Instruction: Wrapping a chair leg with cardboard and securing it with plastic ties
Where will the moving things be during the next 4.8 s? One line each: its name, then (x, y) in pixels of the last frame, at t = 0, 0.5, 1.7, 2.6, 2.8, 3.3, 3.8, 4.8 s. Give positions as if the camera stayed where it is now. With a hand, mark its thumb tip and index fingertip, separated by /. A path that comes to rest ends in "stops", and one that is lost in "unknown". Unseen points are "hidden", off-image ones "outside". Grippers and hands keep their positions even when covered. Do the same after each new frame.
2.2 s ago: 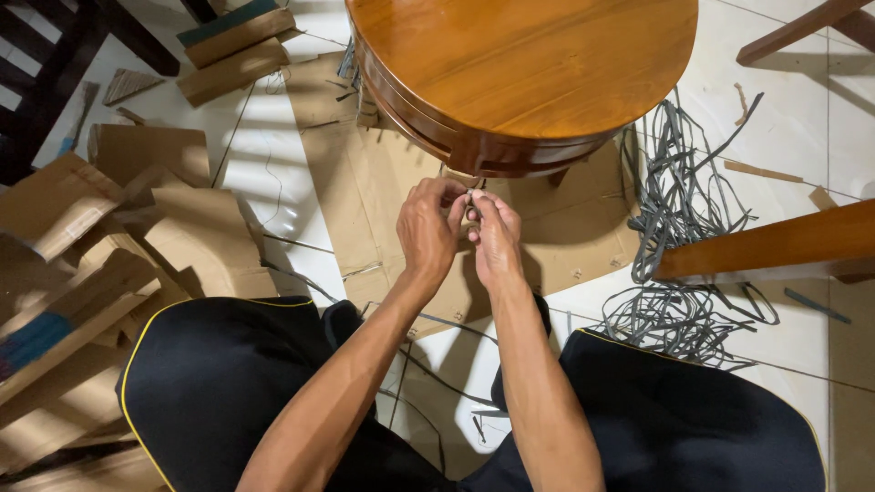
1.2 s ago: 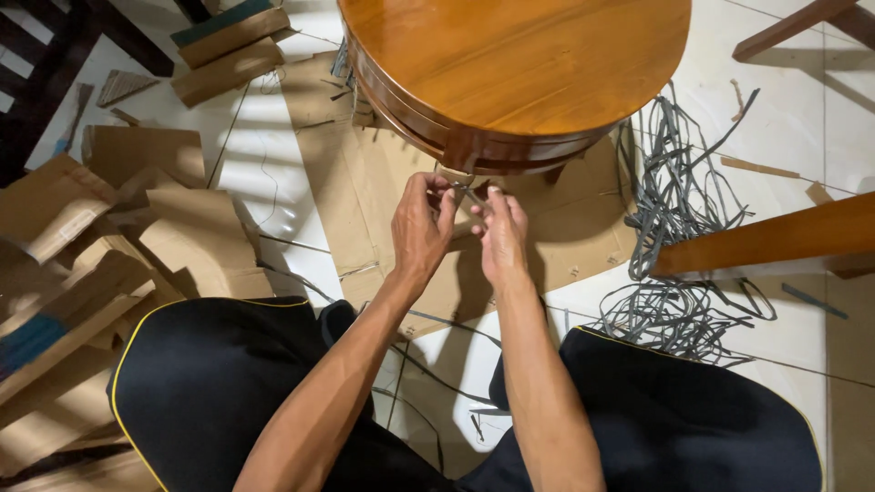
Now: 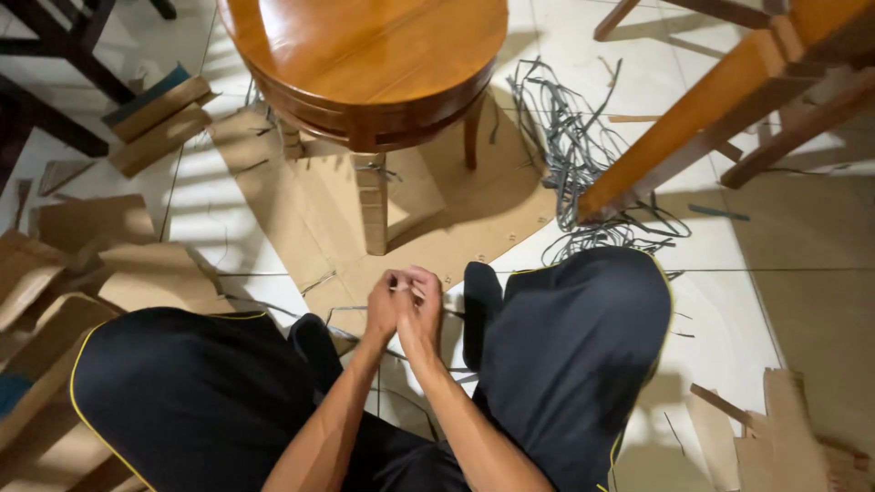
gray plastic tie: hidden hidden (617, 305) (323, 134) (324, 177) (334, 183) (344, 178) (394, 193)
left hand: (404, 277)/(407, 281) (480, 323)/(484, 324) (417, 360)/(417, 347) (268, 101)/(309, 133) (308, 169)/(317, 200) (352, 194)/(354, 219) (363, 196)/(359, 222) (333, 161)/(335, 152)
right hand: (406, 286)/(405, 275) (596, 344)/(596, 329) (617, 308)/(612, 304) (386, 162)/(391, 180) (394, 183)/(400, 182) (325, 178)/(314, 169) (329, 175)/(332, 169) (425, 179)/(433, 178)

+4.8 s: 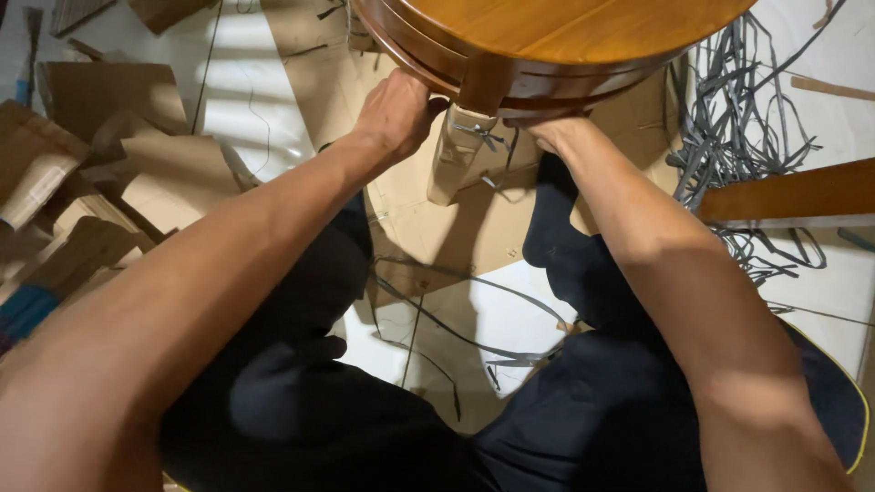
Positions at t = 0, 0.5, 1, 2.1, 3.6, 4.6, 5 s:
gray plastic tie: (499, 150) (509, 143) (487, 137) (453, 167) (453, 159) (452, 156) (450, 151)
left hand: (440, 102)/(445, 89) (431, 88)/(419, 111) (417, 144)/(412, 157) (437, 187)/(431, 187) (456, 157)/(463, 164) (448, 169)/(434, 158) (450, 171)/(445, 160)
right hand: (536, 132)/(544, 129) (514, 118)/(507, 125) (510, 142)/(512, 147) (457, 161)/(447, 164) (478, 173)/(476, 172) (467, 163)/(468, 159) (464, 168)/(462, 160)

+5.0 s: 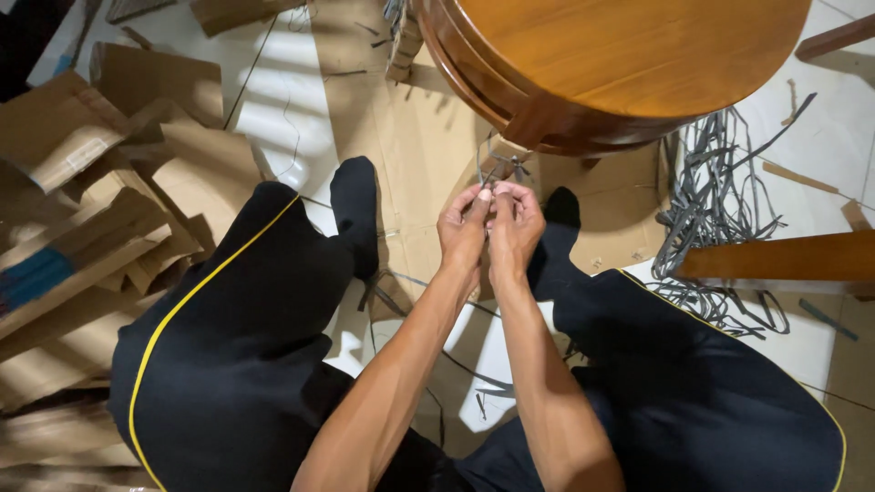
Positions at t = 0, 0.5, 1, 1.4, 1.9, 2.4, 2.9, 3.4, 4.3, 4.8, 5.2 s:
gray plastic tie: (488, 178) (491, 178) (498, 192) (502, 186) (503, 191) (496, 202) (503, 196) (499, 200) (496, 203) (489, 204) (503, 182)
left hand: (485, 195)/(480, 185) (488, 197)/(486, 187) (484, 195)/(479, 191) (470, 184)/(469, 188) (465, 184)/(466, 188) (482, 199)/(479, 199) (490, 199)/(489, 207) (486, 197)/(484, 206) (488, 200)/(487, 207) (489, 207)/(486, 204) (494, 191)/(494, 185)
right hand: (500, 194)/(497, 187) (491, 194)/(495, 181) (534, 195)/(529, 198) (550, 192)/(546, 192) (549, 196)/(549, 195) (524, 197)/(533, 183) (532, 203)/(543, 202) (518, 220)/(528, 205) (503, 215)/(491, 218) (491, 222)/(484, 215) (504, 191)/(504, 185)

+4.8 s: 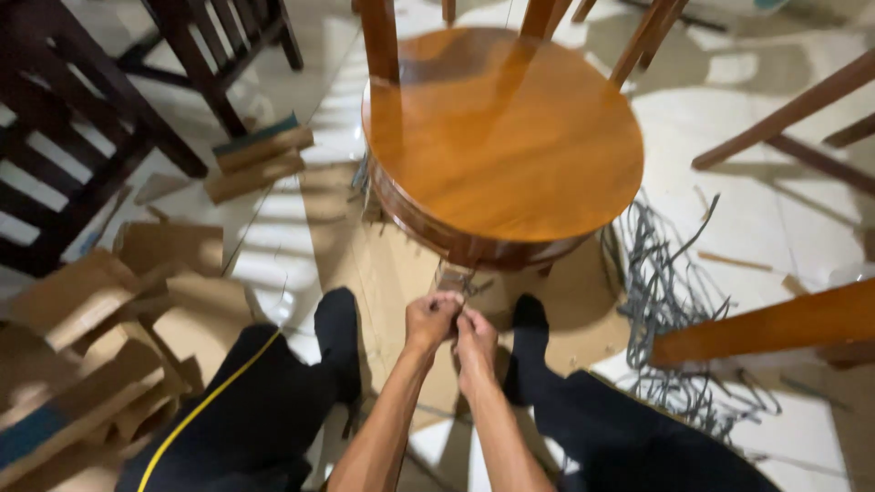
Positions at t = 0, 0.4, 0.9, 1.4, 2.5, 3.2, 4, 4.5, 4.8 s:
gray plastic tie: (458, 301) (465, 280) (466, 280) (464, 277) (459, 279) (462, 285) (456, 284) (464, 282) (465, 281)
left hand: (458, 303)/(456, 301) (459, 289)/(459, 284) (461, 290)/(458, 283) (456, 287)/(456, 282) (445, 278)/(453, 276) (455, 285)/(441, 283) (450, 281)/(426, 281) (449, 291)/(452, 284) (457, 290)/(456, 284)
right hand: (462, 316)/(456, 311) (466, 288)/(465, 283) (468, 285)/(472, 278) (462, 284)/(464, 277) (457, 286)/(461, 282) (461, 292)/(467, 285) (452, 295)/(453, 283) (456, 292)/(459, 286) (462, 290)/(462, 291)

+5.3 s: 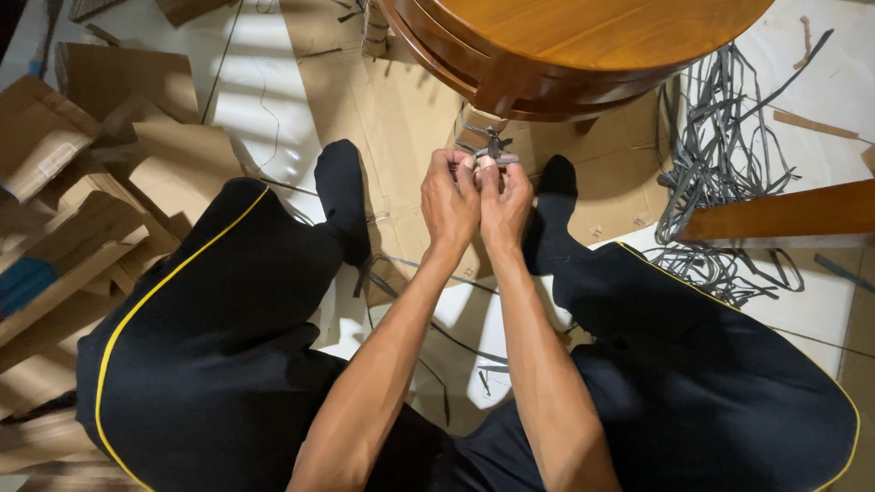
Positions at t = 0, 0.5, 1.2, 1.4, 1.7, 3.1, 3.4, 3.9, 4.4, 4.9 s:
gray plastic tie: hidden hidden hidden hidden hidden (657, 367) (646, 355) outside (608, 219) (532, 276)
left hand: (466, 162)/(467, 163) (461, 159)/(453, 153) (457, 148)/(440, 149) (454, 168)/(441, 168) (457, 197)/(443, 191) (462, 304)/(463, 306) (475, 304)/(476, 303) (519, 320)/(520, 308) (602, 300)/(623, 293) (527, 267)/(541, 299)
right hand: (487, 166)/(482, 165) (499, 160)/(490, 163) (535, 150)/(529, 149) (501, 178)/(497, 181) (475, 213)/(476, 213) (643, 360)/(643, 358) (633, 352)/(632, 349) outside (643, 318)/(633, 324) (535, 316)/(532, 337)

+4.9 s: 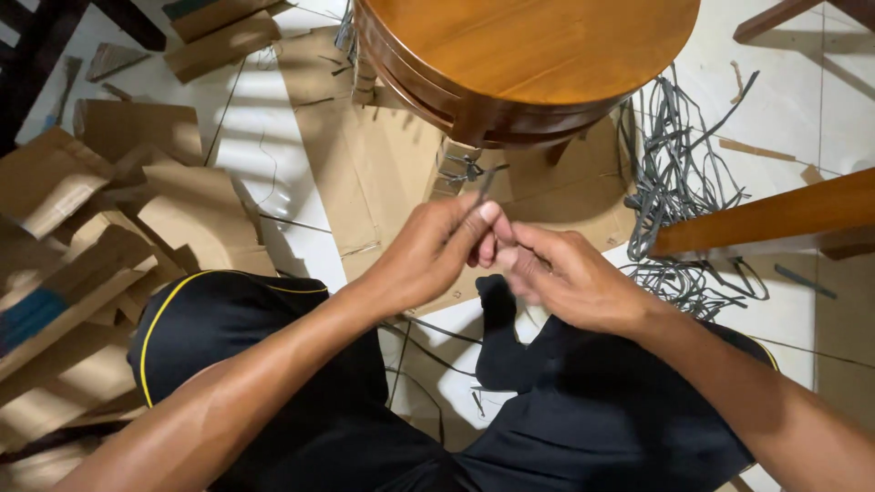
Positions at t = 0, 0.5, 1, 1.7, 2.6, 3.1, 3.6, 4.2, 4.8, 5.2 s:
gray plastic tie: (495, 219) (565, 217) (466, 187) (451, 189) (451, 190) (446, 197) (452, 201) (446, 191) (437, 193) (448, 182)
left hand: (490, 207)/(504, 239) (413, 189)/(409, 169) (448, 183)/(440, 152) (435, 180)/(433, 150) (424, 181)/(423, 183) (434, 196)/(430, 198) (435, 209)/(431, 209) (452, 212)/(448, 213) (461, 212)/(450, 218) (443, 185)/(444, 186)
right hand: (499, 251)/(499, 275) (569, 212)/(572, 217) (484, 183)/(484, 191) (430, 184)/(449, 196) (466, 193)/(469, 191) (467, 208)/(452, 193) (458, 203)/(450, 194) (455, 197)/(453, 191) (453, 207)/(438, 188) (454, 202)/(442, 197)

